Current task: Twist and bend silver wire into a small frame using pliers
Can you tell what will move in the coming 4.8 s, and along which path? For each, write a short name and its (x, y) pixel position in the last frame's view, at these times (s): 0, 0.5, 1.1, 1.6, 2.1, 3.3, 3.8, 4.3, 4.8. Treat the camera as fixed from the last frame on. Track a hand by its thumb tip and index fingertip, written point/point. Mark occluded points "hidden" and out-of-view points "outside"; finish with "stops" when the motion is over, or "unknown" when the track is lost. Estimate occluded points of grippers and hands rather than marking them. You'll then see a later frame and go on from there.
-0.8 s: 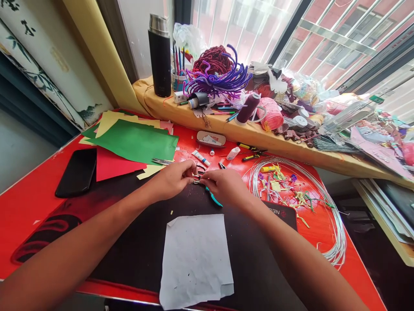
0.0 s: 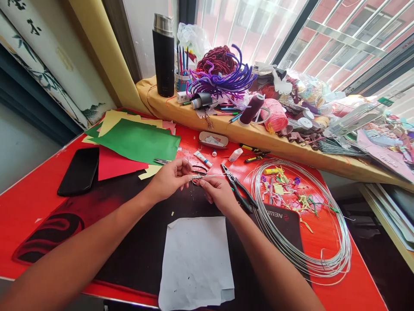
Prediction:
short silver wire piece: (196, 179) (198, 181) (201, 186) (201, 177) (202, 180) (203, 185) (201, 185) (201, 185) (198, 182)
left hand: (196, 177)/(192, 172) (193, 179)/(197, 178) (200, 191)/(198, 184) (201, 175)/(199, 173) (196, 178)/(201, 179) (202, 183)/(197, 178) (202, 184)/(198, 179) (199, 183)/(199, 180) (198, 181)/(194, 174)
right hand: (199, 181)/(196, 186) (201, 188)/(198, 189) (203, 186)/(206, 191) (202, 181)/(199, 186) (204, 185)/(203, 194) (201, 188)/(201, 198) (204, 189)/(202, 182) (205, 186)/(201, 192) (208, 191)/(203, 192)

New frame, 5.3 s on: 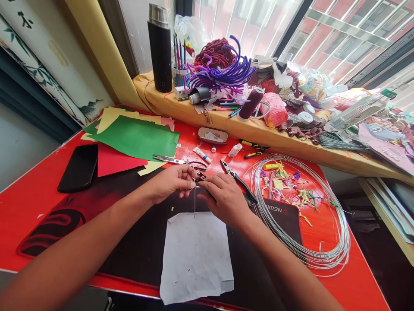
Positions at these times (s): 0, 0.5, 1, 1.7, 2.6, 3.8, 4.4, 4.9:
short silver wire piece: (195, 187) (198, 187) (209, 193) (206, 183) (201, 187) stops
left hand: (198, 186)/(196, 179) (198, 188)/(197, 182) (198, 195)/(206, 197) (202, 180)/(204, 171) (199, 184)/(201, 184) (194, 185)/(195, 188) (194, 186)/(194, 189) (195, 189)/(197, 191)
right hand: (199, 194)/(198, 184) (201, 192)/(200, 190) (206, 194)/(204, 198) (207, 186)/(207, 190) (202, 189)/(203, 195) stops

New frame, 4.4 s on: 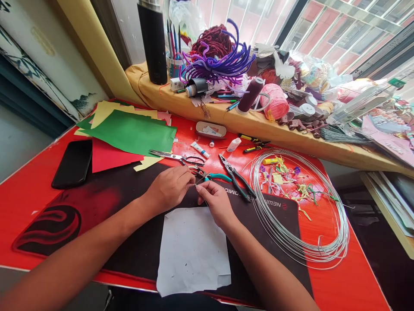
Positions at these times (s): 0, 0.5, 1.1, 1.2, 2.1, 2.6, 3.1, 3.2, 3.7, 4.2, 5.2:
short silver wire piece: (196, 184) (196, 184) (198, 180) (197, 181) (193, 183) (192, 184) (187, 194) (187, 196) (192, 191) stops
left hand: (191, 181)/(191, 185) (192, 185)/(194, 186) (190, 183)/(194, 177) (190, 179)/(192, 174) (192, 184)/(196, 181) (192, 186)/(195, 183) (188, 196)/(191, 195) (188, 198)/(190, 196) (194, 192)/(194, 191) stops
right hand: (196, 187)/(198, 192) (197, 187)/(198, 192) (200, 182)/(200, 188) (199, 182)/(198, 187) (195, 185)/(195, 192) (194, 185)/(195, 192) (190, 195)/(192, 201) (190, 197)/(192, 202) (194, 192)/(196, 198) stops

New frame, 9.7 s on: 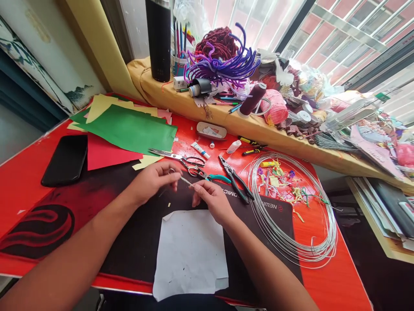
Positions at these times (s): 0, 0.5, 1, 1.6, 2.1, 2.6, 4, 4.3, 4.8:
short silver wire piece: (185, 181) (169, 170) (174, 170) (175, 169) (178, 169) (185, 174) (170, 157) (173, 161) (178, 162)
teal-handled pliers: (210, 178) (210, 178) (210, 178) (210, 178) (207, 180) (208, 174) (188, 190) (186, 191) (189, 188)
white paper sheet: (191, 254) (191, 255) (184, 257) (178, 244) stops
left hand: (183, 174)/(180, 175) (176, 164)/(173, 165) (177, 164)/(177, 164) (177, 164)/(174, 164) (180, 166)/(177, 167) (185, 172)/(184, 174) (168, 160)/(167, 158) (171, 164)/(172, 161) (174, 167)/(178, 165)
right hand: (194, 186)/(192, 192) (181, 220)/(182, 205) (186, 210)/(185, 211) (203, 192)/(205, 181) (205, 185)/(208, 173) (205, 179)/(204, 172) (188, 197)/(183, 184) (182, 200)/(180, 183) (185, 195)/(184, 181)

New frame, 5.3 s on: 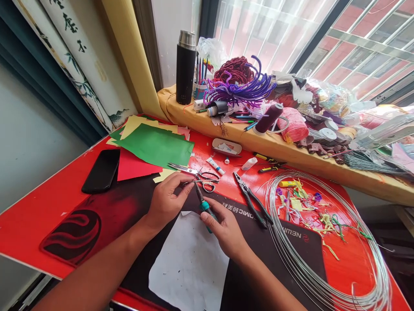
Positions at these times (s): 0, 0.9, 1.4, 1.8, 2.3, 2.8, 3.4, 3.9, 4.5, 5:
short silver wire piece: (195, 180) (195, 180) (199, 186) (204, 196) (201, 182) (198, 185) (200, 184) (201, 186) (203, 185) (181, 171)
teal-handled pliers: (204, 206) (205, 207) (207, 212) (210, 216) (210, 212) (207, 212) (210, 212) (209, 212) (210, 212) (209, 217)
left hand: (192, 183)/(195, 181) (191, 184)/(194, 184) (187, 191)/(202, 189) (192, 195)/(205, 196) (194, 180)/(192, 179) (198, 187)/(196, 185) (195, 181)/(192, 180) (196, 183)/(195, 181) (198, 186)/(199, 179) (180, 170)/(179, 169)
right hand: (201, 212)/(199, 198) (202, 209)/(198, 200) (209, 210)/(199, 212) (211, 213)/(201, 214) (212, 213)/(203, 210) (207, 212)/(201, 212) (212, 213)/(203, 210) (210, 212)/(202, 210) (212, 210)/(203, 208) (210, 219)/(202, 211)

